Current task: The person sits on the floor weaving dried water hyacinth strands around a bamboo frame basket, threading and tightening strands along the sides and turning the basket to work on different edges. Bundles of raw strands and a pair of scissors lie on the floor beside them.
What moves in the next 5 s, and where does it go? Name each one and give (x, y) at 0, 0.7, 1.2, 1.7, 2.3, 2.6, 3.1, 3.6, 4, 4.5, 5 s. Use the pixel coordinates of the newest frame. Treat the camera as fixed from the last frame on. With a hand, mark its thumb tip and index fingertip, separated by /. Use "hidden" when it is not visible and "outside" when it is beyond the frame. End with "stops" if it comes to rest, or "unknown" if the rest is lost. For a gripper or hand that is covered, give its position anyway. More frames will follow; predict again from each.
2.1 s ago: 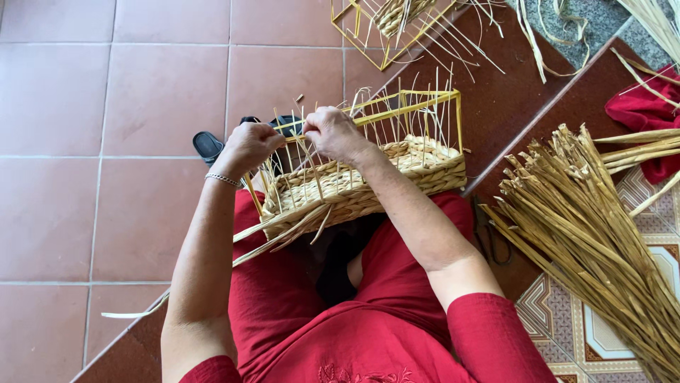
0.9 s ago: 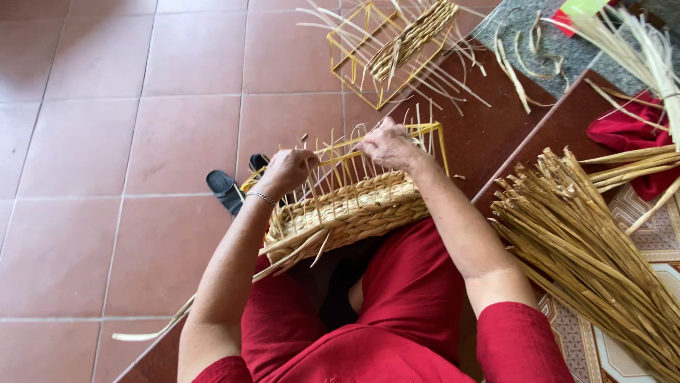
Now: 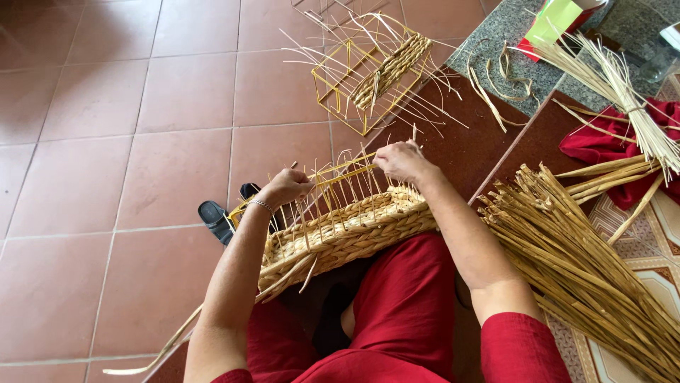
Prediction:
partly woven basket with yellow frame: (338, 221) (341, 221) (342, 216) (338, 208) (337, 207) (336, 209) (337, 206) (338, 207) (337, 206) (338, 207) (342, 204)
left hand: (322, 181)/(316, 189) (315, 183)/(307, 187) (292, 165)/(282, 166) (257, 270)/(249, 267) (251, 276)/(242, 272) (250, 285)/(251, 281) (243, 288)/(240, 275) (296, 230)/(295, 231) (286, 262)/(294, 257) (278, 270)/(268, 249) (267, 277)/(264, 279)
right hand: (368, 157)/(374, 165) (372, 158)/(373, 157) (377, 150)/(377, 140) (320, 233)/(318, 227) (305, 227)/(304, 217) (311, 247)/(295, 235) (305, 245)/(301, 237) (305, 244)/(302, 236) (303, 250)/(295, 235) (299, 249)/(296, 245) (295, 240)/(299, 238)

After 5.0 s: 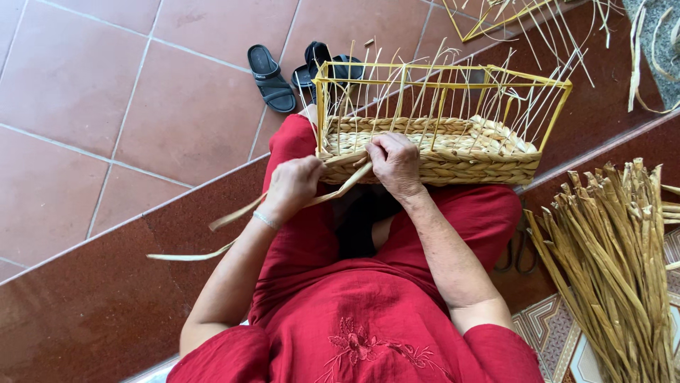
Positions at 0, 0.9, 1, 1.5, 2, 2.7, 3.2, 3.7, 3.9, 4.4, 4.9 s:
left hand: (321, 168)/(316, 169) (313, 163)/(319, 157) (330, 173)/(336, 163) (355, 137)/(351, 138) (330, 160)/(328, 143) (331, 179)/(319, 152) (323, 160)/(328, 150) (347, 130)/(342, 127) (328, 144)/(337, 146) (323, 156)/(324, 140) (305, 153)/(297, 154)
right hand: (368, 144)/(373, 145) (364, 158)/(362, 149) (369, 156)/(366, 147) (369, 145)/(367, 140) (362, 153)/(359, 150) (361, 141)/(359, 128) (353, 158)/(349, 148) (360, 145)/(356, 141) (357, 142)/(355, 139) (351, 150)/(349, 151) (344, 148)/(345, 142)

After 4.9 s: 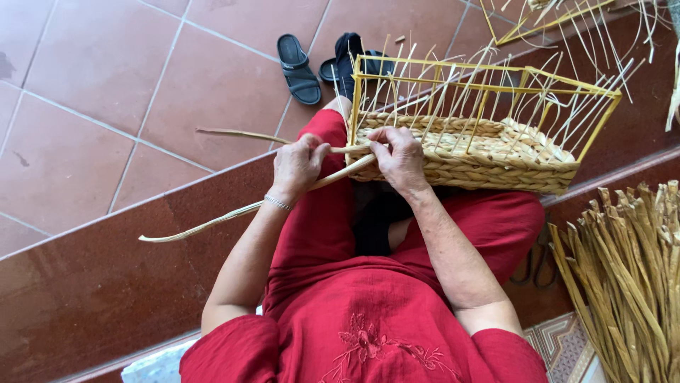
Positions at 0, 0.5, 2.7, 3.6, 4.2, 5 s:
short dried water hyacinth strand: hidden hidden hidden (316, 147) (303, 152) (285, 168)
left hand: (329, 145)/(321, 145) (357, 168)/(346, 160) unknown
right hand: (370, 143)/(372, 138) (367, 145)/(367, 135) (399, 163)/(401, 152) (382, 154)/(385, 151) (375, 140)/(366, 139) (378, 132)/(373, 118)

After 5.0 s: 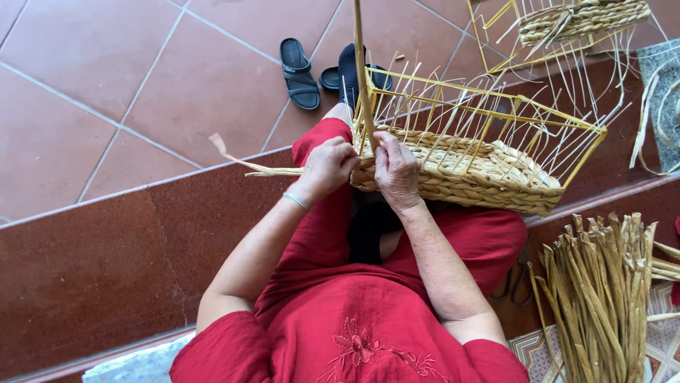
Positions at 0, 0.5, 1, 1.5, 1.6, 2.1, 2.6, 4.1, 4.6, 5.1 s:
partly woven basket with yellow frame: (467, 147) (465, 149) (467, 147) (467, 144) (468, 145) (466, 145) (467, 146) (436, 196) (439, 203) (428, 201)
short dried water hyacinth strand: (287, 171) (291, 166) (296, 174) (297, 175) (298, 176) (277, 140) (270, 118) hidden hidden hidden
left hand: (359, 157)/(353, 154) (371, 118)/(367, 96) (307, 112)/(301, 108) (260, 115)/(288, 123) (272, 118)/(292, 126) (343, 158)/(336, 155) (330, 132)/(324, 112) (347, 219)/(334, 183) (396, 268)/(393, 263) (445, 233)/(446, 223)
right hand: (381, 146)/(378, 132) (361, 147)/(367, 145) (370, 147)/(369, 135) (369, 149)/(371, 140) (369, 148)/(370, 139) (369, 147)/(369, 134) (361, 146)/(364, 144) (503, 244)/(516, 234) (483, 254)/(489, 243) (495, 264)/(501, 244)

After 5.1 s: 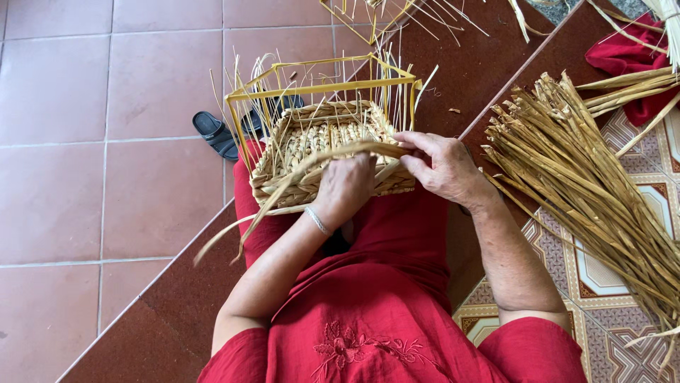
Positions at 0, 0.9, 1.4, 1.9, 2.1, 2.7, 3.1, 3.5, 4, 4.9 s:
left hand: (369, 164)/(365, 156) (341, 180)/(335, 158) (321, 180)/(329, 169) (293, 180)/(300, 168) (331, 216)/(326, 192) (328, 182)/(344, 168) (361, 147)/(356, 150) (364, 144)/(359, 130) (364, 179)/(371, 170) (309, 182)/(287, 184)
right hand: (404, 157)/(398, 138) (394, 164)/(390, 159) (390, 150)/(394, 151) (386, 146)/(395, 122) (386, 145)/(382, 140) (376, 161)/(374, 150) (385, 153)/(382, 146) (385, 153)/(382, 151) (376, 152)/(374, 147) (370, 149)/(373, 145)

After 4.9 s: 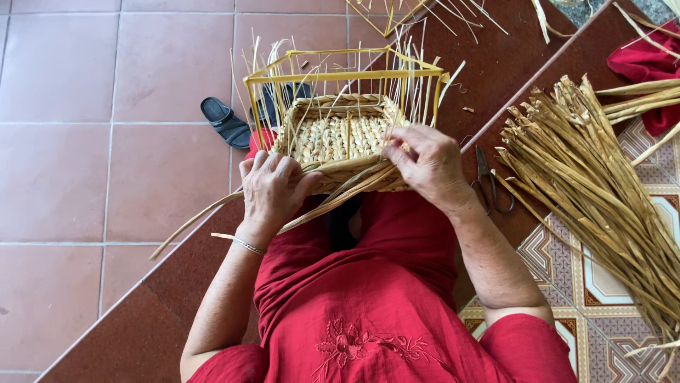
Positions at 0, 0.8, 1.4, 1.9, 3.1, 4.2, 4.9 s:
left hand: (319, 177)/(295, 178) (319, 176)/(299, 179) (316, 177)/(300, 178) (304, 183)/(282, 189) (297, 180)/(280, 186) (300, 179)/(282, 185) (296, 182)/(284, 173)
right hand: (383, 146)/(386, 142) (386, 105)/(394, 104) (396, 139)/(395, 132) (380, 147)/(386, 144) (406, 143)/(424, 141) (383, 152)/(390, 145) (385, 148)/(396, 142)

